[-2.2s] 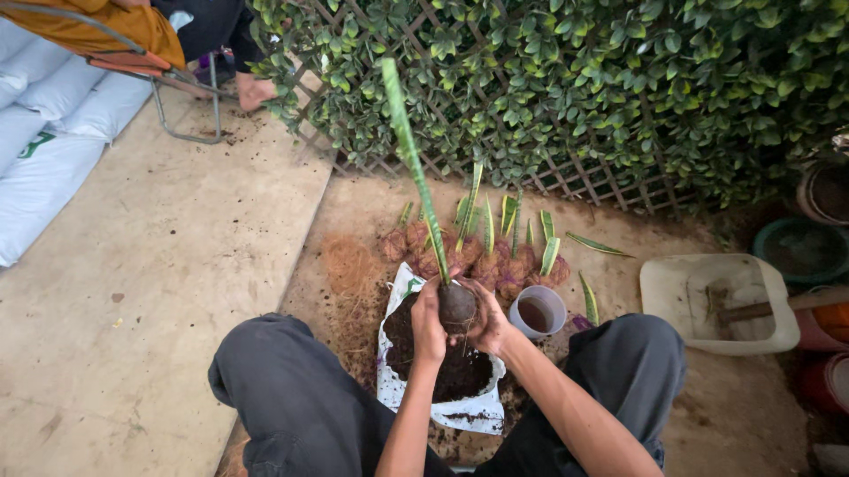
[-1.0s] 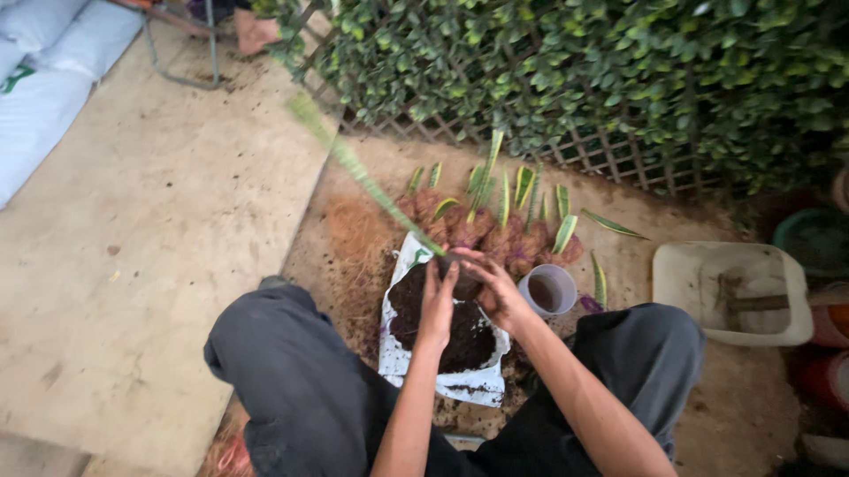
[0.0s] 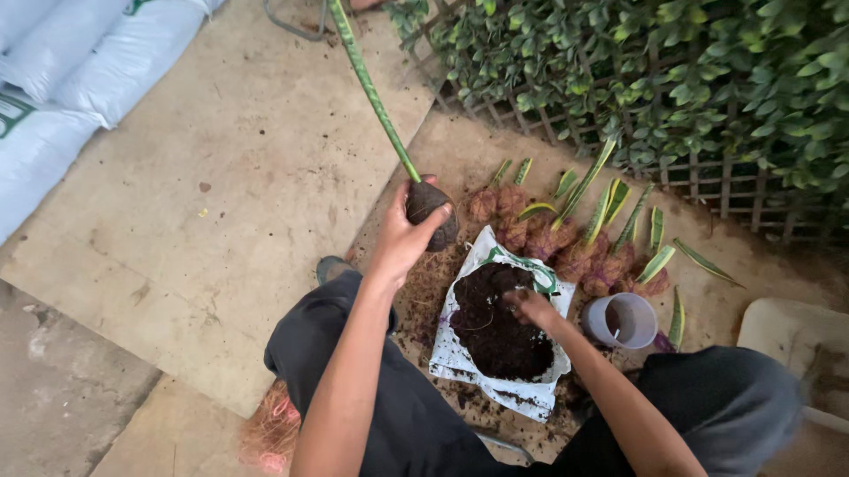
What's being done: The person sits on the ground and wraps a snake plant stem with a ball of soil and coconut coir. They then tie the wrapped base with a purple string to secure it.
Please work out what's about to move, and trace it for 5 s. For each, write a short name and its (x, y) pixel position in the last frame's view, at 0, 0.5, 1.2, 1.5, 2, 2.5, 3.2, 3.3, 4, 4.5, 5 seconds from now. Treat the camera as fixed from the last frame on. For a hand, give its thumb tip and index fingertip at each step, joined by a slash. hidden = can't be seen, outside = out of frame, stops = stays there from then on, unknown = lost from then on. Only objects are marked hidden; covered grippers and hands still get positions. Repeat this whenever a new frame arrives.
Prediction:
snake plant leaf with soil ball: (428, 209) (407, 193) (380, 189) (386, 188) (386, 186) (381, 184) (380, 188) (377, 191) (375, 195) (441, 215) (544, 236)
bunch of brown coconut coir: (427, 272) (427, 272) (427, 272) (414, 164) (426, 158) (413, 196) (413, 195) (415, 199) (434, 201) (543, 340) outside
left hand: (450, 209)/(434, 180) (427, 193)/(409, 166) (405, 188)/(384, 168) (408, 188)/(390, 167) (407, 184)/(388, 162) (400, 181)/(381, 159) (400, 186)/(381, 164) (397, 189)/(376, 166) (389, 188)/(374, 165) (456, 213)/(445, 180) (563, 244)/(557, 197)
right hand: (510, 293)/(504, 299) (502, 326)/(525, 323) (438, 227)/(466, 197) (438, 230)/(454, 224) (469, 229)/(475, 218) (442, 255)/(460, 218) (392, 284)/(394, 262) (398, 286)/(401, 265) (519, 239)/(499, 236) (605, 275)/(566, 242) (691, 317)/(607, 248)

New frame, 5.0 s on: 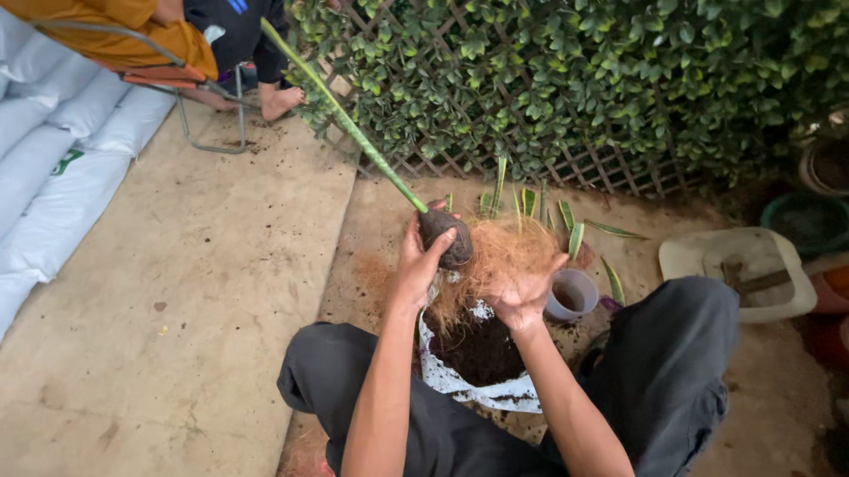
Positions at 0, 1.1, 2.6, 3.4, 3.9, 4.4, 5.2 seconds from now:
snake plant leaf with soil ball: (443, 235) (458, 246) (488, 271) (493, 263) (491, 266) (488, 261) (441, 253)
bunch of brown coconut coir: (501, 262) (514, 266) (501, 286) (528, 267) (532, 272) (534, 267) (475, 261)
left hand: (456, 234)/(443, 205) (476, 249)/(459, 215) (451, 240)/(430, 210) (467, 280)/(455, 260) (440, 249)/(419, 216) (484, 280)/(471, 253) (461, 272)/(424, 236)
right hand: (571, 258)/(497, 232) (492, 266)/(473, 252) (513, 274)/(484, 258) (511, 267)/(484, 256) (513, 269)/(484, 253) (513, 267)/(489, 252) (474, 259)/(451, 246)

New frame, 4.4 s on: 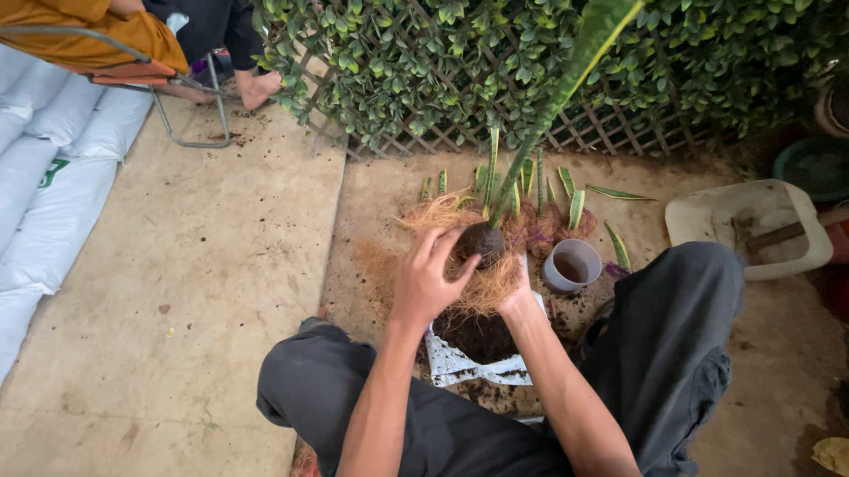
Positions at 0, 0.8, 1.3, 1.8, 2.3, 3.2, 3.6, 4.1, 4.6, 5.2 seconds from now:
snake plant leaf with soil ball: (482, 242) (431, 238) (383, 239) (366, 237) (377, 237) (385, 237) (386, 234) (393, 235) (411, 234) (438, 226)
bunch of brown coconut coir: (486, 278) (449, 276) (412, 273) (432, 267) (459, 257) (445, 250) (449, 271) (419, 273) (424, 270) (436, 261)
left hand: (477, 263)/(462, 236) (451, 257)/(410, 222) (408, 251)/(367, 225) (390, 245)/(348, 221) (401, 250)/(366, 225) (409, 246)/(372, 218) (409, 245)/(369, 217) (407, 245)/(376, 215) (422, 252)/(389, 213) (438, 285)/(428, 248)
right hand: (509, 246)/(483, 232) (467, 240)/(442, 229) (424, 234)/(406, 230) (475, 240)/(434, 217) (484, 214)/(455, 210) (443, 212)/(435, 198) (435, 221)/(426, 214) (414, 212)/(411, 205) (428, 209)/(411, 211) (464, 210)/(443, 217)

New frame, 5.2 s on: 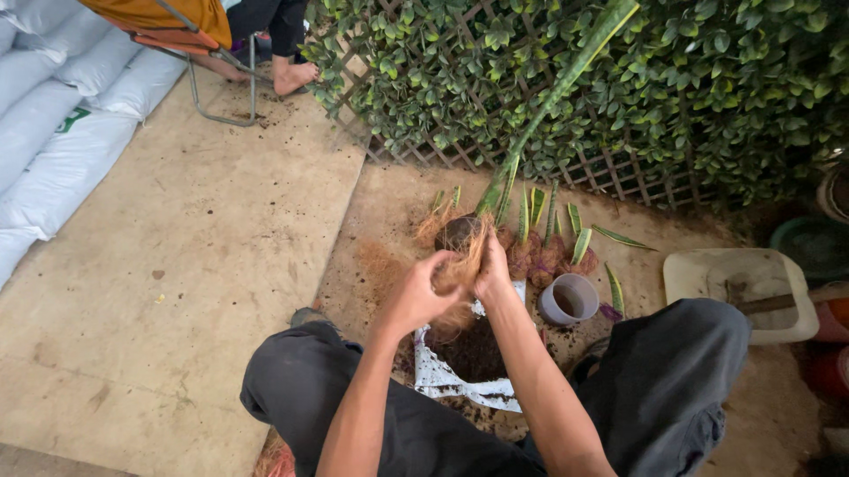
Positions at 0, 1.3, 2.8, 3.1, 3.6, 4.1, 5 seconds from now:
snake plant leaf with soil ball: (463, 235) (466, 249) (366, 233) (374, 240) (358, 232) (386, 229) (388, 249)
bunch of brown coconut coir: (460, 268) (456, 253) (387, 242) (394, 252) (365, 238) (393, 236) (398, 256)
left hand: (466, 290)/(460, 253) (447, 241)/(428, 228) (382, 240)/(367, 216) (385, 253)/(371, 220) (377, 239)/(358, 215) (349, 233)/(372, 212) (395, 235)/(391, 228)
right hand: (491, 224)/(469, 227) (488, 244)/(468, 237) (476, 209)/(455, 208) (431, 201)/(390, 195) (397, 240)/(384, 213) (384, 264)/(411, 215) (390, 285)/(421, 240)

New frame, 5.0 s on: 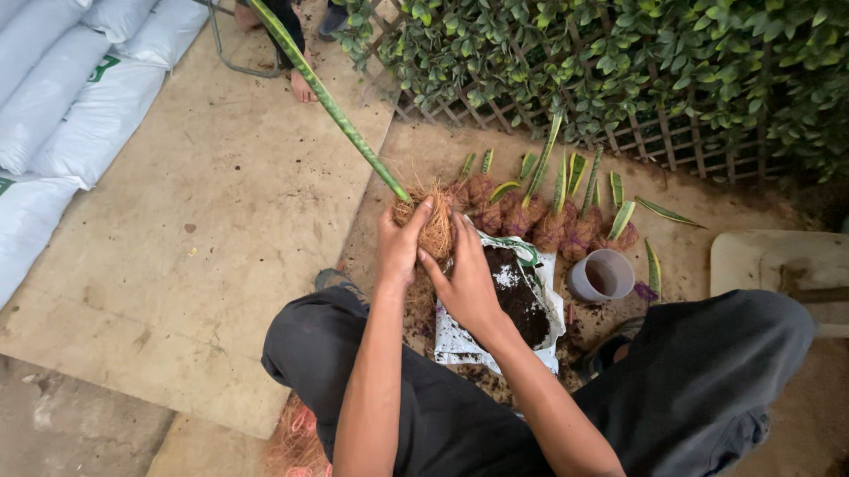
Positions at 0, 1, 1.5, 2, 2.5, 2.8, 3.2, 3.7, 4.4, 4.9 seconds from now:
snake plant leaf with soil ball: (421, 219) (443, 212) (458, 205) (465, 196) (466, 201) (457, 206) (455, 190) (447, 197) (433, 192) (437, 189)
bunch of brown coconut coir: (431, 227) (451, 217) (458, 213) (459, 206) (457, 216) (446, 223) (450, 198) (443, 202) (426, 202) (428, 196)
left hand: (428, 203)/(424, 195) (459, 223)/(449, 203) (466, 216)/(439, 183) (452, 213)/(441, 184) (429, 205)/(444, 193) (413, 201)/(445, 200) (454, 205)/(398, 191) (459, 240)/(432, 176) (452, 239)/(410, 186) (450, 218)/(394, 182)
right hand: (422, 256)/(457, 210) (520, 198)/(498, 157) (449, 206)/(439, 182) (468, 182)/(464, 169) (462, 242)/(442, 168) (468, 232)/(439, 177) (443, 194)/(447, 172) (431, 205)/(438, 169) (412, 197)/(416, 179) (404, 184)/(425, 169)

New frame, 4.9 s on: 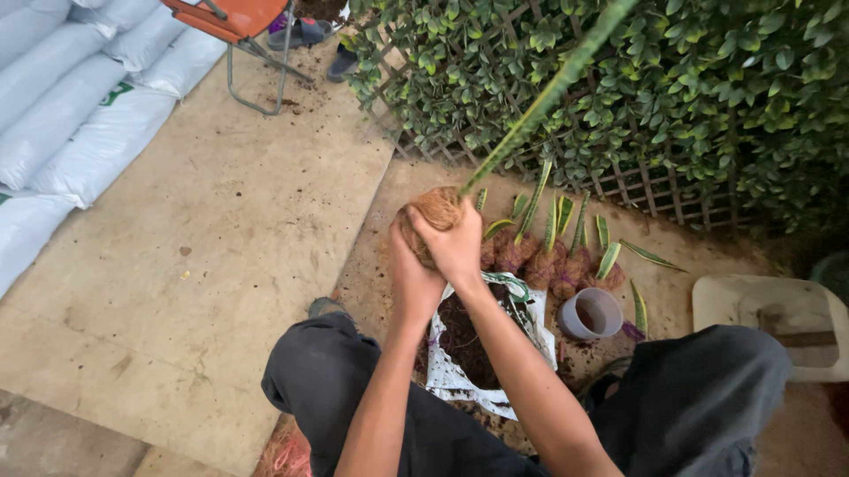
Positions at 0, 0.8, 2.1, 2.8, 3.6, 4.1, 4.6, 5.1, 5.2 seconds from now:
snake plant leaf with soil ball: (440, 216) (441, 217) (446, 214) (448, 224) (458, 224) (455, 216) (464, 207) (459, 213) (455, 217)
bunch of brown coconut coir: (432, 223) (434, 224) (435, 223) (444, 234) (450, 237) (444, 223) (454, 216) (450, 225) (447, 229)
left hand: (452, 244)/(401, 208) (458, 258)/(401, 205) (428, 229)/(412, 212) (418, 231)/(428, 221) (423, 231)/(436, 212) (451, 242)/(410, 215) (459, 244)/(443, 212) (462, 260)/(437, 213) (463, 260)/(438, 212)
right hand: (410, 211)/(430, 198) (416, 208)/(424, 181) (425, 206)/(426, 179) (427, 213)/(427, 184) (440, 208)/(432, 189) (439, 202)/(444, 190) (450, 201)/(452, 191) (447, 204)/(449, 199) (444, 207)/(445, 200)

